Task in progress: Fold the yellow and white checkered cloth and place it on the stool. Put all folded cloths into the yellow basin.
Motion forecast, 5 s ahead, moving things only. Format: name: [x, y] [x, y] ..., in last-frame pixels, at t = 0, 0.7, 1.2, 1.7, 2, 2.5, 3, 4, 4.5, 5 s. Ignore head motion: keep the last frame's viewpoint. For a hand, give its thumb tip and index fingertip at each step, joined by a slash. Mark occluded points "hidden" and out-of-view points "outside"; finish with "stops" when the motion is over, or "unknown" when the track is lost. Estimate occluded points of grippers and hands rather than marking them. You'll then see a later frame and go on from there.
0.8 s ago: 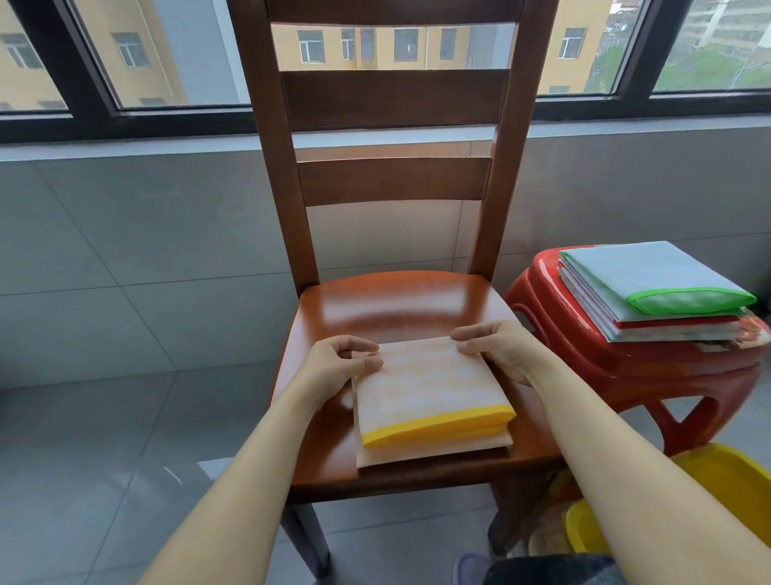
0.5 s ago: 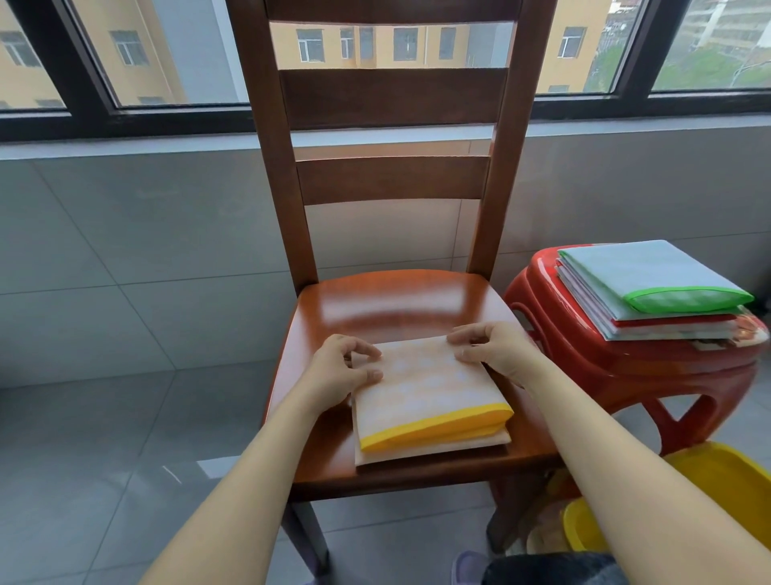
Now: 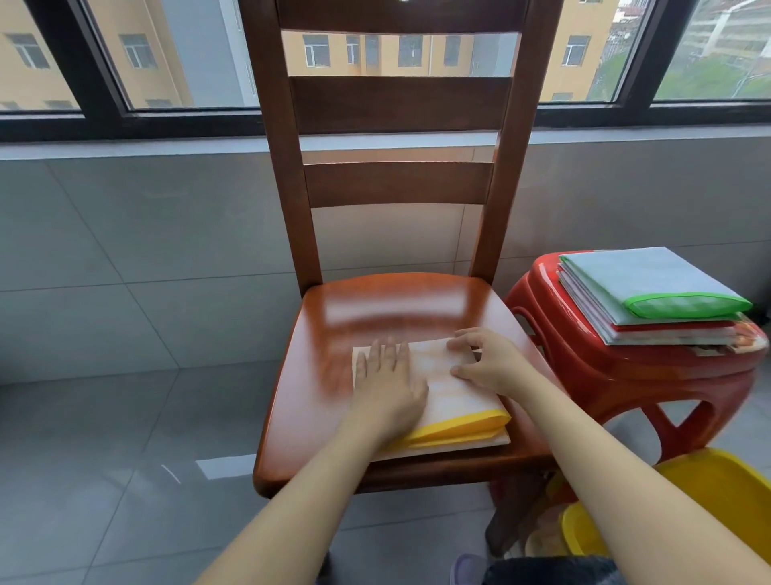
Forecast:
yellow and white checkered cloth: [430, 396] [428, 397] [422, 403] [511, 353] [631, 309] [659, 248] [634, 282] [767, 484] [691, 565] [631, 576]
stack of folded cloths with green and red trim: [649, 297] [649, 297] [649, 297] [649, 297] [649, 297] [649, 297] [655, 329] outside outside outside
left hand: [418, 372]/[403, 335] [422, 378]/[414, 343] [387, 402]/[358, 409] [458, 344]/[433, 327] [568, 302]/[540, 257] [625, 250]/[582, 225] [602, 291]/[566, 269] [735, 495]/[663, 432] outside/[624, 536] outside/[575, 557]
right hand: [451, 369]/[446, 343] [475, 395]/[462, 363] [487, 408]/[491, 404] [594, 369]/[592, 373] [725, 322]/[743, 353] [727, 257]/[729, 276] [696, 292]/[688, 306] outside [731, 567]/[742, 549] [666, 574]/[673, 553]

